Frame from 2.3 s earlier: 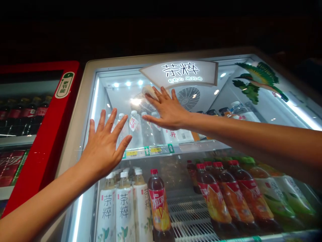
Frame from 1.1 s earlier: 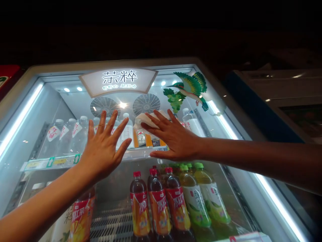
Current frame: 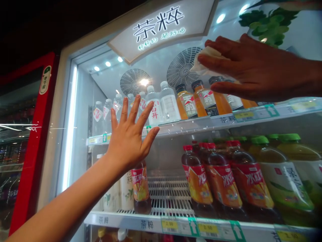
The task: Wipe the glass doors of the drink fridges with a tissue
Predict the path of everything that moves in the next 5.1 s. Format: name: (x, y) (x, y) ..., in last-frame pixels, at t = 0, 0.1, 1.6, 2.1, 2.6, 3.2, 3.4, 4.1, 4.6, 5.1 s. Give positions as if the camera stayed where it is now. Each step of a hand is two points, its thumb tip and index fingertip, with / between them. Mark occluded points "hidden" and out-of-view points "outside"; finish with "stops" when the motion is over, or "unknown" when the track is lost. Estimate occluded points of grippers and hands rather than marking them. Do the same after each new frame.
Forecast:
white tissue: (209, 63) (203, 71) hidden outside outside (250, 84) (229, 115) (137, 117) (105, 106) (121, 87)
right hand: (242, 61)/(229, 88) (225, 79)/(215, 95) unknown

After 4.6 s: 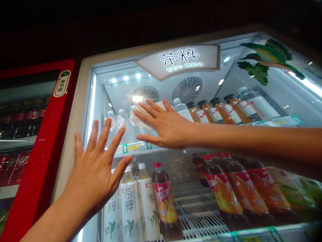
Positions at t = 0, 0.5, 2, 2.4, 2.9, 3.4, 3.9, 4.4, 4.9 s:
white tissue: (146, 113) (165, 96) (250, 80) (196, 97) (188, 95) (173, 116) (161, 109) (177, 133) (251, 121)
right hand: (137, 141)/(132, 114) (155, 129)/(154, 101) (244, 115)/(223, 89) (192, 126)/(178, 100) (173, 114)/(166, 100) (162, 129)/(159, 104) (149, 137)/(144, 113) (170, 150)/(161, 123) (245, 149)/(227, 118)

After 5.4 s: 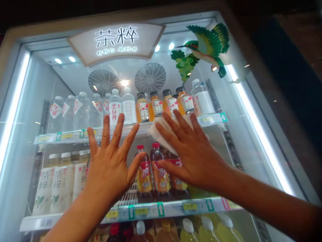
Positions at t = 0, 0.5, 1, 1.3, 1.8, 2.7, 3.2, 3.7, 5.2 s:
white tissue: (167, 133) (133, 173) (95, 191) (76, 206) (89, 219) (216, 226) (207, 181) (155, 198) (126, 105)
left hand: (140, 152)/(139, 124) (89, 200)/(84, 169) outside/(36, 217) outside/(22, 225) outside/(37, 233) (181, 234)/(179, 201) (149, 234)/(146, 200) (89, 241)/(82, 209) (97, 145)/(97, 122)
right hand: (156, 159)/(155, 121) (117, 191)/(120, 155) (80, 227)/(86, 189) (63, 238)/(66, 203) outside/(78, 215) (204, 240)/(209, 197) (198, 214)/(206, 177) (143, 239)/(143, 205) (119, 136)/(116, 105)

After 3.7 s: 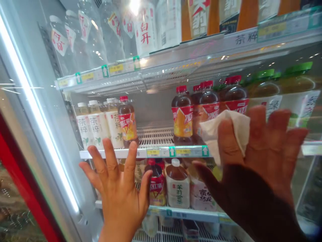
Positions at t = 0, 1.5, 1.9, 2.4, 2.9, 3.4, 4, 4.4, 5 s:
white tissue: (226, 136) outside hidden hidden hidden outside (32, 2) (57, 43) hidden
left hand: (141, 170)/(134, 145) (134, 69)/(130, 6) unknown
right hand: (199, 171)/(214, 143) (176, 38)/outside unknown

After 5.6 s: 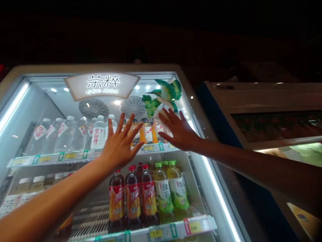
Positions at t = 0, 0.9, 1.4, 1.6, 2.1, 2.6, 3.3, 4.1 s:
white tissue: (165, 120) (118, 135) (63, 118) (41, 128) (25, 132) (59, 119) (150, 120) (143, 154)
left hand: (142, 143)/(145, 123) (101, 145)/(103, 127) (35, 149)/(40, 129) (19, 151)/(26, 130) (10, 151)/(14, 130) (29, 148)/(34, 128) (126, 140)/(127, 121) (126, 158)/(126, 136)
right hand: (157, 139)/(156, 116) (114, 152)/(111, 126) (52, 139)/(57, 116) (32, 145)/(39, 121) (8, 149)/(22, 123) (44, 140)/(56, 118) (140, 140)/(141, 117) (137, 174)/(134, 140)

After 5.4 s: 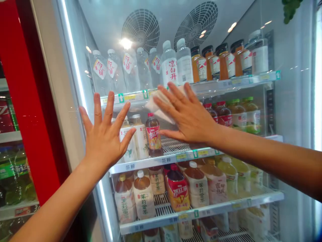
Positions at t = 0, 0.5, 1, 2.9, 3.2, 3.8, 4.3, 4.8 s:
white tissue: (162, 106) (187, 133) (264, 146) outside outside outside outside outside
left hand: (135, 127)/(129, 102) (165, 149)/(163, 123) (225, 161)/(235, 139) outside outside outside outside outside
right hand: (156, 138)/(149, 102) (175, 147)/(189, 118) (245, 162)/(267, 134) outside outside outside outside outside

